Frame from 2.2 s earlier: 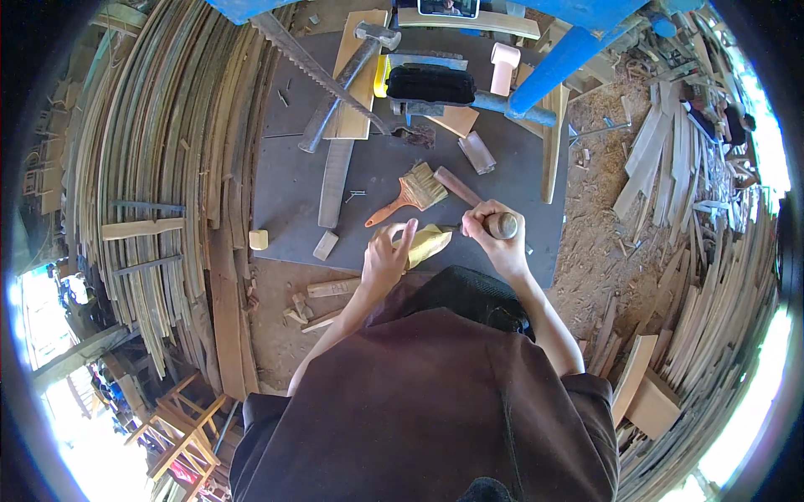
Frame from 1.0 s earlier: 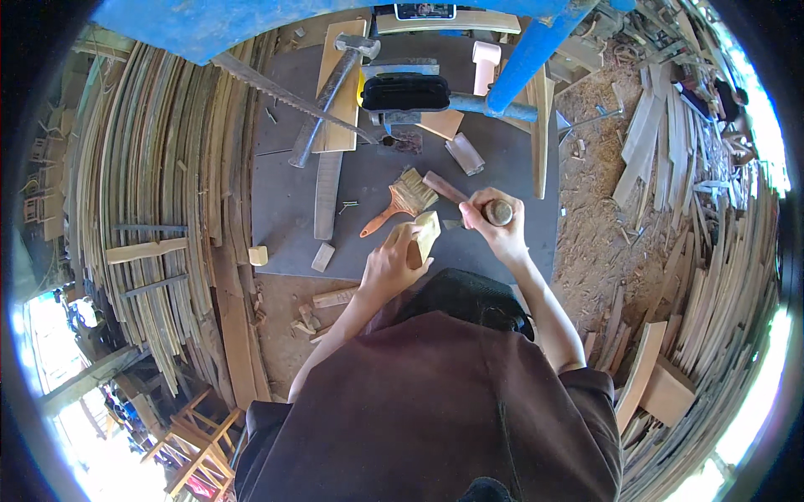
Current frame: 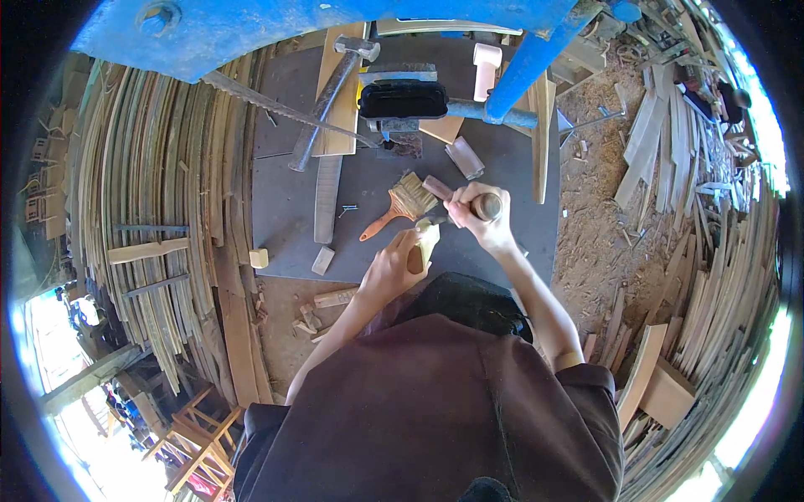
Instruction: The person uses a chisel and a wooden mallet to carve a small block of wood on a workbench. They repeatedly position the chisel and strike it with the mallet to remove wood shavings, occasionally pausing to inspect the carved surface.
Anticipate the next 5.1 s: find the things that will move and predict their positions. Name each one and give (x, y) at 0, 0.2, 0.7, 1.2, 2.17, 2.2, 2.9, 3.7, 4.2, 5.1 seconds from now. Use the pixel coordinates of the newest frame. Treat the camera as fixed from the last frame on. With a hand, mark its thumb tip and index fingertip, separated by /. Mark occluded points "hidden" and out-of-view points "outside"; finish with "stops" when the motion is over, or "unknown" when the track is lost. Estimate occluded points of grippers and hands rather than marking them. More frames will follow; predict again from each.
wooden-handled chisel: (482, 207) (488, 206) (475, 211) (487, 207) (474, 204) (476, 203) (473, 211) (478, 206) (468, 205) (529, 223)
long yellowish wood block: (423, 245) (421, 242) (421, 246) (420, 244) (421, 246) (422, 246) (422, 245) (422, 247) (425, 247) (347, 247)
left hand: (428, 264)/(419, 232) (425, 262)/(415, 232) (426, 261)/(418, 233) (425, 259)/(417, 233) (425, 261)/(420, 234) (425, 261)/(420, 234) (426, 262)/(421, 234) (425, 265)/(421, 235) (426, 264)/(421, 239) (350, 263)/(330, 244)
right hand: (449, 204)/(460, 212) (455, 202)/(466, 211) (443, 208)/(456, 218) (450, 207)/(463, 214) (440, 205)/(455, 214) (443, 203)/(458, 212) (442, 212)/(456, 219) (447, 207)/(459, 214) (440, 206)/(453, 213) (508, 216)/(516, 225)

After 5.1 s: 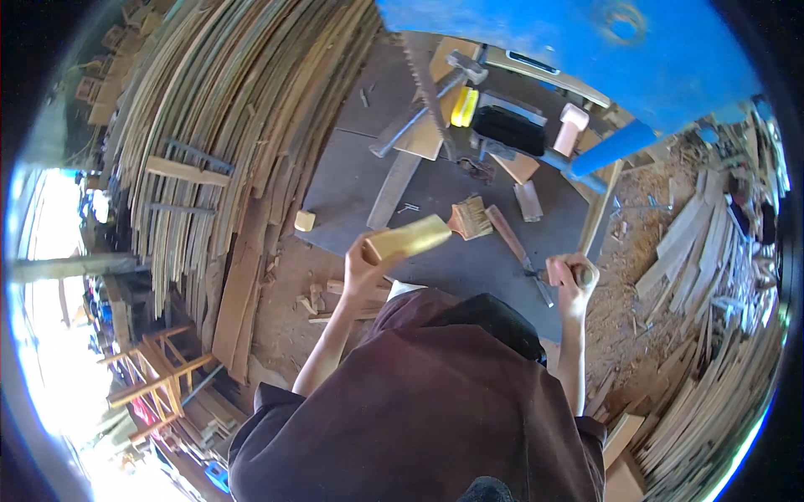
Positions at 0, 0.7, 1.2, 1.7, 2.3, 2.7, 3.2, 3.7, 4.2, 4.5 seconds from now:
wooden-handled chisel: (573, 274) (554, 282) (555, 284) (555, 289) (552, 292) (536, 283) (533, 288) (523, 291) stops
long yellowish wood block: (410, 238) (339, 191) stops
small dark brown wood block: (367, 246) (367, 246) (367, 246) (387, 240) (497, 260) (498, 262) (500, 266) (491, 267) (467, 263) (459, 267)
left hand: (400, 255)/(386, 232) (344, 205)/(325, 197) (351, 214)/(335, 204) (400, 245)/(392, 230) (474, 259)/(485, 243) (476, 267)/(485, 245) (479, 264)/(481, 251) (488, 281)/(491, 253) (467, 275)/(471, 254) (458, 276)/(464, 260)
right hand: (557, 262)/(561, 271) (563, 265)/(571, 280) (571, 266)/(575, 281) (571, 274)/(574, 288) (535, 275)/(535, 274) (514, 276)/(521, 262) (508, 283)/(515, 263) (503, 288)/(508, 272) (501, 288)/(507, 281) (502, 287)/(508, 283)

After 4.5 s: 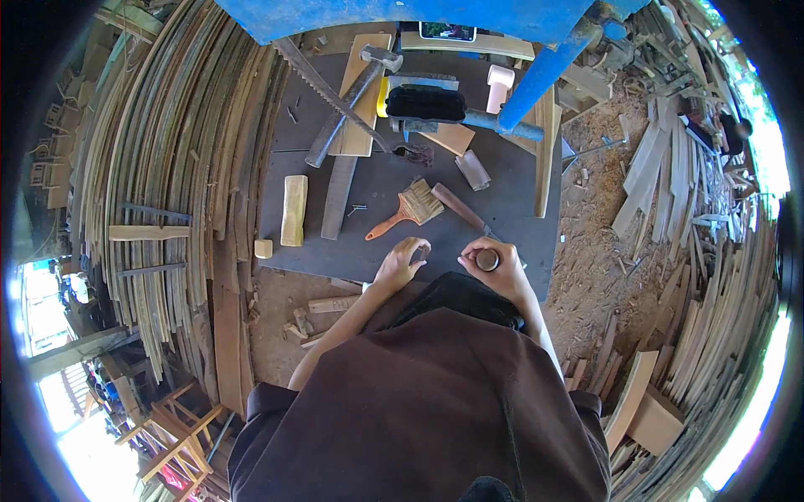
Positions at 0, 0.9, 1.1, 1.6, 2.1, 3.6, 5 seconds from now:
wooden-handled chisel: (485, 259) (493, 258) (496, 256) (494, 240) (482, 235) (486, 235) (481, 216)
small dark brown wood block: (420, 254) (425, 246) (421, 244) (416, 244) (414, 245) (418, 242) (418, 229)
left hand: (423, 263)/(425, 246) (430, 255)/(430, 236) (434, 255)/(428, 235) (426, 253)/(418, 238) (421, 253)/(415, 237) (426, 246)/(419, 231) (423, 234)/(420, 225)
right hand: (464, 262)/(469, 256) (470, 258)/(479, 254) (470, 258)/(479, 255) (464, 240)/(472, 242) (452, 233)/(462, 237) (457, 227)/(465, 235) (456, 210)/(460, 213)

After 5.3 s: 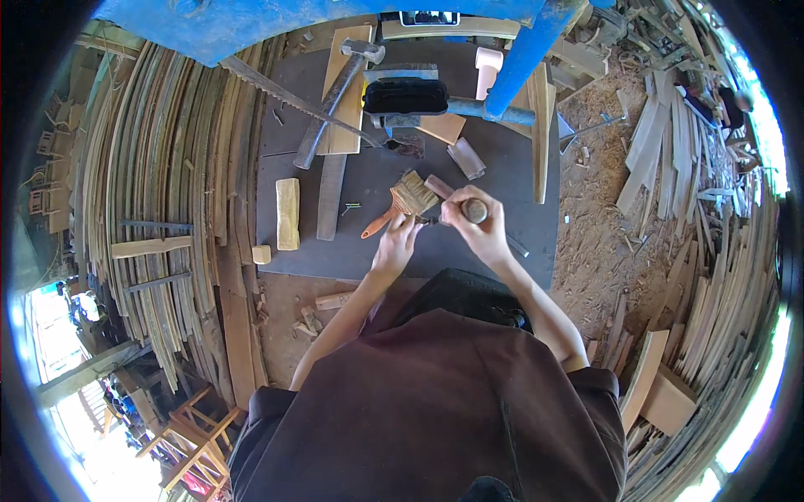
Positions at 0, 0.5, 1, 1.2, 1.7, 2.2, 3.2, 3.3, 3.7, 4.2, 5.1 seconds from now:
wooden-handled chisel: (470, 211) (489, 218) (489, 223) (490, 225) (488, 226) (487, 226) (484, 231) (482, 232) (470, 232) (463, 230) (452, 216)
small dark brown wood block: (413, 223) (414, 228) (418, 234) (418, 234) (411, 230) (401, 238) (413, 234) (414, 234) (414, 234) (415, 233) (419, 230)
left hand: (419, 228)/(416, 217) (417, 237)/(416, 226) (422, 240)/(420, 229) (423, 241)/(422, 228) (419, 232)/(416, 222) (413, 235)/(406, 230) (410, 228)/(418, 228) (411, 228)/(418, 229) (412, 229)/(416, 231) (413, 230)/(415, 226) (421, 227)/(421, 230)
right hand: (445, 206)/(450, 208) (468, 211)/(472, 217) (468, 216)/(471, 221) (467, 217)/(469, 223) (466, 220)/(469, 225) (465, 220)/(468, 225) (459, 232)/(461, 232) (455, 232)/(458, 234) (443, 236)/(447, 237) (435, 232)/(443, 235) (422, 217)/(430, 221)

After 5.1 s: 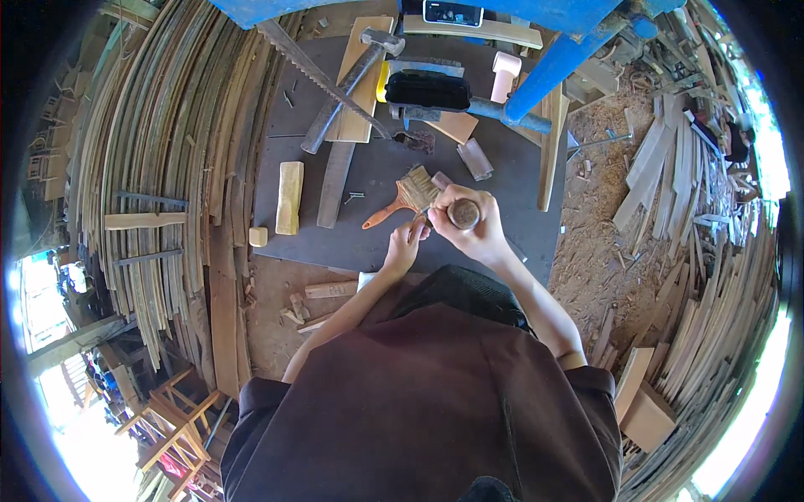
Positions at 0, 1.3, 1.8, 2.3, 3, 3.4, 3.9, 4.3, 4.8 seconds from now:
wooden-handled chisel: (461, 215) (471, 214) (479, 216) (469, 210) (498, 221) (499, 223) (500, 232) (497, 232) (490, 236)
small dark brown wood block: (421, 226) (426, 224) (428, 222) (427, 222) (437, 237) stops
left hand: (423, 223)/(422, 226) (429, 222)/(429, 228) (428, 217)/(432, 224) (423, 225)/(420, 206) (444, 254)/(439, 216) (441, 230)/(432, 222) (431, 228)/(432, 223) (434, 236)/(433, 224) (435, 233)/(432, 221)
right hand: (430, 213)/(439, 218) (444, 214)/(452, 219) (448, 211)/(456, 216) (441, 211)/(446, 214) (519, 202)/(522, 210) (520, 206)/(523, 216) (474, 227)/(479, 234) (471, 227)/(475, 235) (464, 233)/(468, 238)

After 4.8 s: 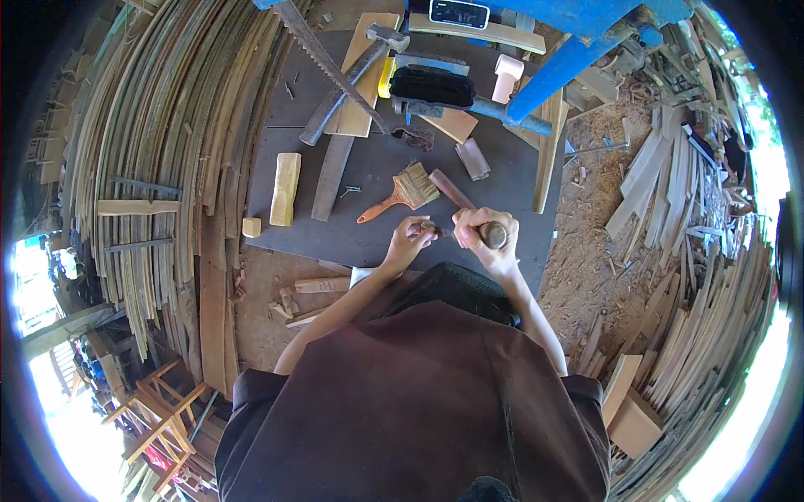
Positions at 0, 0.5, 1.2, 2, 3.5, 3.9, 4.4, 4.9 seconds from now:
left hand: (430, 230)/(428, 218) (431, 226)/(430, 219) (428, 225)/(431, 213) (426, 223)/(429, 214) (431, 221)/(434, 210) (434, 225)/(434, 216) (437, 228)/(442, 211) (448, 235)/(445, 218)
right hand: (461, 229)/(465, 235) (451, 227)/(458, 230) (457, 228)/(464, 230) (462, 223)/(467, 228) (451, 224)/(454, 228) (448, 220)/(451, 224) stops

